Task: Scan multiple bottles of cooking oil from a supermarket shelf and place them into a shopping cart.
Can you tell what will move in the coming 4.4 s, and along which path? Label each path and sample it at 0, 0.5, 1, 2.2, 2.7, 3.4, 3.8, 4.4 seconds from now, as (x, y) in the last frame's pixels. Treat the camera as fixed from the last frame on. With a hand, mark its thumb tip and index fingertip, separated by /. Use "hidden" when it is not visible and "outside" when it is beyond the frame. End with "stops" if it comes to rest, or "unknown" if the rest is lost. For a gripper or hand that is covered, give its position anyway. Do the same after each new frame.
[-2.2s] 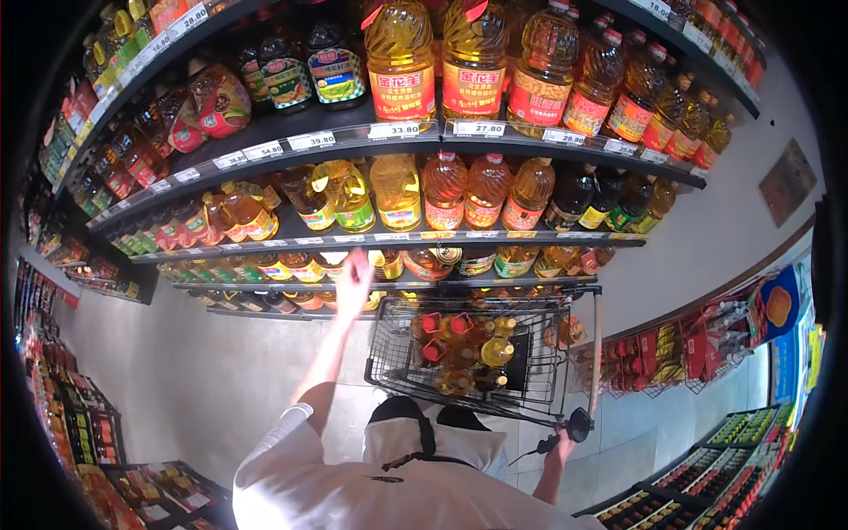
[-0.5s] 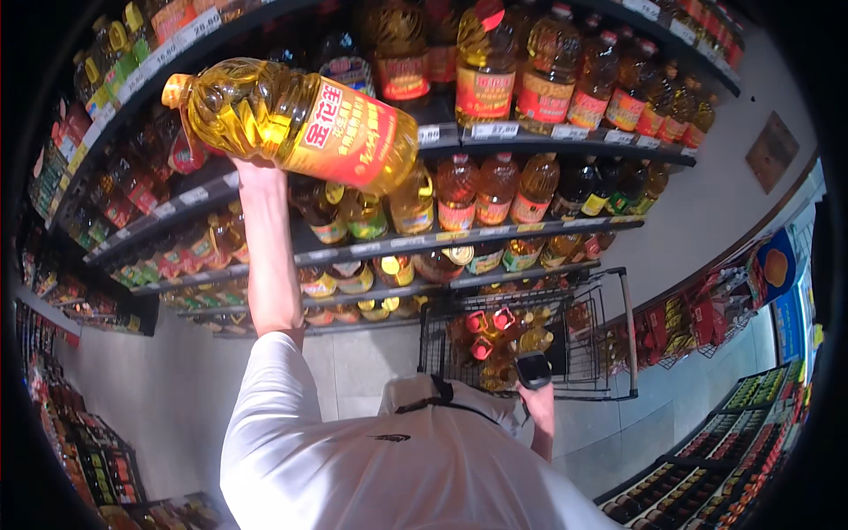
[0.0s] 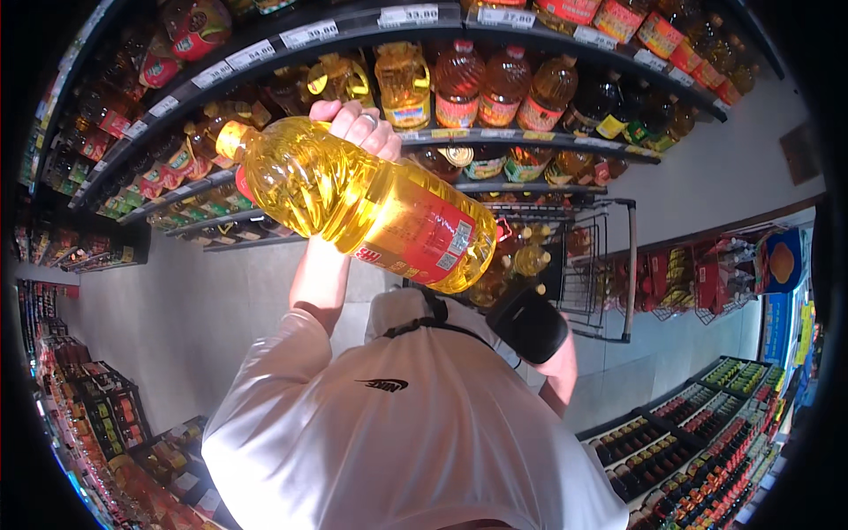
large yellow-capped oil bottle with red label: (364, 205) (367, 227) (387, 236) (442, 293) (446, 293) (463, 300) (459, 301) (441, 294)
black handheld barcode scanner: (527, 322) (541, 334) (567, 312) (562, 367) (555, 355) (556, 364) (556, 370) (551, 364)
left hand: (331, 107)/(328, 143) (373, 151)/(350, 180) (404, 171)/(397, 196) (438, 270)/(435, 276) (437, 269)/(444, 273) (456, 277)/(458, 284) (456, 278)/(454, 281) (437, 276)/(435, 277)
right hand: (516, 341)/(514, 324) (545, 354)/(550, 318) (551, 335)/(562, 319) (553, 378)/(558, 376) (547, 368)/(552, 364) (549, 375)/(553, 374) (549, 380)/(555, 379) (546, 376)/(551, 373)

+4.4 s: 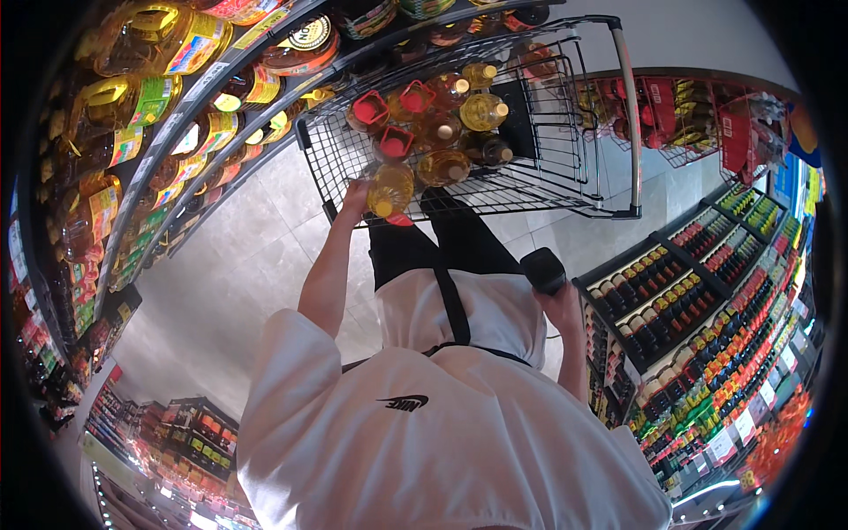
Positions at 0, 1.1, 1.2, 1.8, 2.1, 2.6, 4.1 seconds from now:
large yellow-capped oil bottle with red label: (390, 189) (407, 190) (399, 193) (339, 237) (337, 252) (363, 242) (408, 188)
black handheld barcode scanner: (542, 270) (533, 247) (516, 217) (402, 141) (390, 143) (399, 138) (515, 199)
left hand: (371, 178)/(371, 177) (396, 186)/(404, 185) (391, 189)/(400, 189) (335, 255)/(345, 250) (330, 257)/(343, 253) (356, 255)/(364, 255) (396, 189)/(398, 189)
right hand: (536, 291)/(544, 280) (526, 271)/(531, 267) (508, 242)/(510, 235) (399, 161)/(397, 156) (383, 160)/(383, 158) (394, 158)/(392, 153) (501, 207)/(496, 204)

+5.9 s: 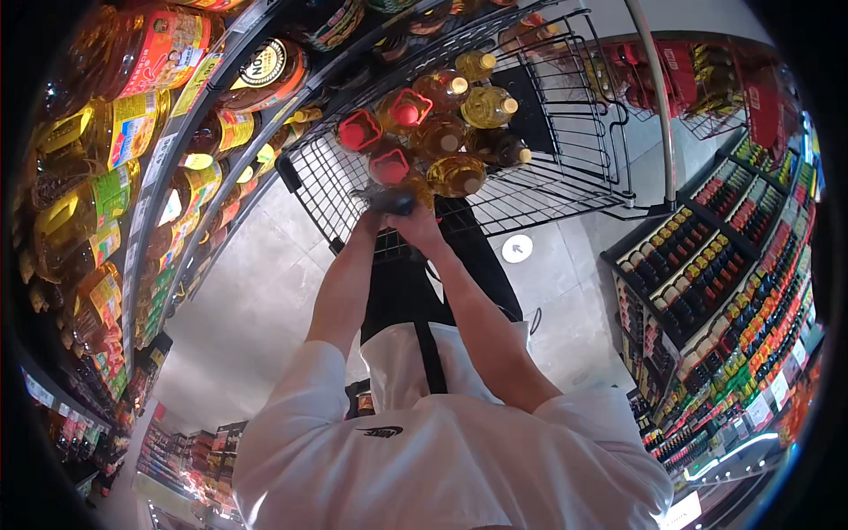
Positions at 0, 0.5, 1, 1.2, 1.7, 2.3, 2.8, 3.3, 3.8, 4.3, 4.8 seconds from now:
large yellow-capped oil bottle with red label: (415, 193) (417, 205) (405, 199) (473, 150) stops
red-capped oil bottle with peanut label: hidden hidden hidden hidden hidden hidden hidden hidden hidden (229, 126) (381, 142)
black handheld barcode scanner: (394, 203) (480, 222) (525, 190) (534, 188) (554, 159) (568, 151) (572, 143) (615, 125) (752, 238) (714, 360) (698, 207)
black wire shopping cart: (470, 130) (470, 130) (470, 130) (470, 130) (479, 110) (519, 84) (541, 68) stops
left hand: (392, 192)/(403, 188) (402, 196)/(415, 200) (390, 198)/(383, 194) (341, 219)/(313, 225) (352, 207)/(345, 218) (348, 195)/(347, 192) unknown
right hand: (385, 219)/(397, 202) (459, 240)/(460, 231) (509, 210)/(510, 208) (524, 205)/(524, 208) (541, 175)/(541, 180) (553, 163)/(559, 152) (555, 155)/(555, 149) (603, 145)/(600, 134) (716, 285)/(735, 227) (675, 402)/(695, 367) (687, 261)/(645, 219)

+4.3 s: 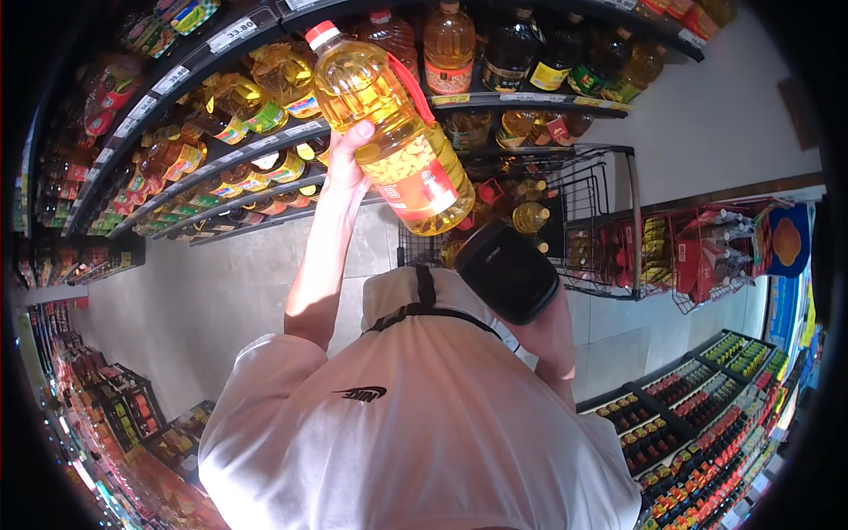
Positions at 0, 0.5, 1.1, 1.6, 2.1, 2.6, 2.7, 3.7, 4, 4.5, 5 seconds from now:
red-capped oil bottle with peanut label: (394, 136) (411, 169) (431, 230) (421, 207) (428, 226) (428, 218) stops
black handheld barcode scanner: (506, 272) (514, 225) (486, 248) (556, 316) (556, 314) (557, 318) (557, 315) (552, 305) (550, 298) (552, 300) (555, 285)
left hand: (365, 124)/(372, 91) (399, 174)/(395, 137) (424, 228)/(424, 205) (426, 207)/(421, 191) (435, 226)/(428, 210) (434, 217)/(428, 203) (433, 214)/(427, 200) (427, 213)/(421, 201) (434, 222)/(425, 208) (437, 221)/(430, 204) (428, 221)/(411, 200)
right hand: (488, 303)/(490, 264) (503, 243)/(488, 227) (475, 252)/(465, 245) (539, 318)/(539, 308) (540, 319)/(538, 310) (542, 322)/(540, 312) (541, 320)/(539, 311) (535, 309)/(533, 301) (533, 305)/(531, 297) (535, 305)/(533, 298) (538, 294)/(535, 284)

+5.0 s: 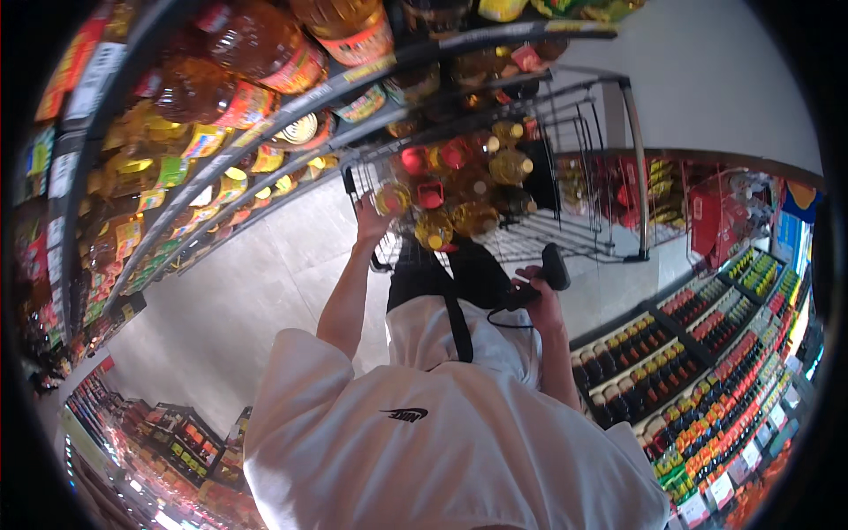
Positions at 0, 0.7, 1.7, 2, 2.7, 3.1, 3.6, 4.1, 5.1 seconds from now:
slim red-capped oil bottle with red label: hidden hidden (276, 294) (296, 280) (272, 309) (262, 350) (303, 286) (316, 263) (348, 270)
black handheld barcode scanner: (551, 269) (568, 223) (509, 375) (473, 391) (452, 390) (445, 389) (441, 371) (437, 351) (429, 334)
right hand: (532, 283)/(528, 270) (550, 238)/(549, 223) (487, 405)/(490, 372) (453, 416)/(457, 382) (436, 416)/(437, 402) (433, 415)/(434, 403) (431, 400)/(427, 376) (436, 384)/(432, 364) (430, 369)/(432, 339)

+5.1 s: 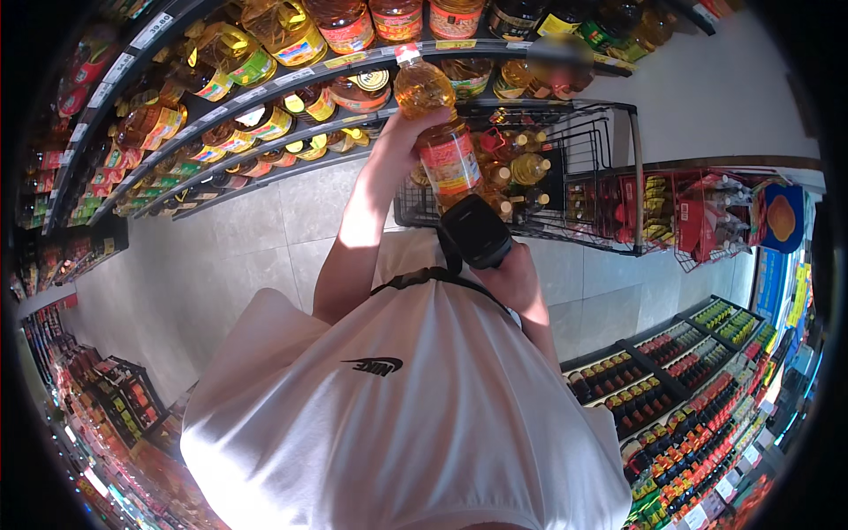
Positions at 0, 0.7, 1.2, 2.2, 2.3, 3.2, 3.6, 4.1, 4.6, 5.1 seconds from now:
slim red-capped oil bottle with red label: (439, 132) (443, 133) (449, 141) (434, 203) (436, 210) (428, 206) (428, 206) (428, 206) (428, 206) hidden
red-capped amber oil bottle with portrait label: hidden hidden hidden hidden hidden outside outside outside outside (526, 48)
black handheld barcode scanner: (474, 232) (489, 232) (498, 234) (538, 273) (541, 281) (545, 246) (584, 211) (617, 214) (651, 212) (680, 183)
left hand: (444, 111)/(441, 100) (445, 109)/(443, 116) (426, 95)/(435, 131) (428, 187)/(421, 206) (429, 195)/(423, 203) (422, 131)/(423, 129) unknown
right hand: (469, 268)/(474, 239) (487, 262)/(492, 250) (492, 263)/(499, 251) (522, 290)/(527, 291) (529, 293)/(530, 302) (534, 261)/(543, 260) (576, 231)/(580, 227) (610, 228)/(609, 229) (639, 233)/(636, 213) (654, 192)/(662, 145)

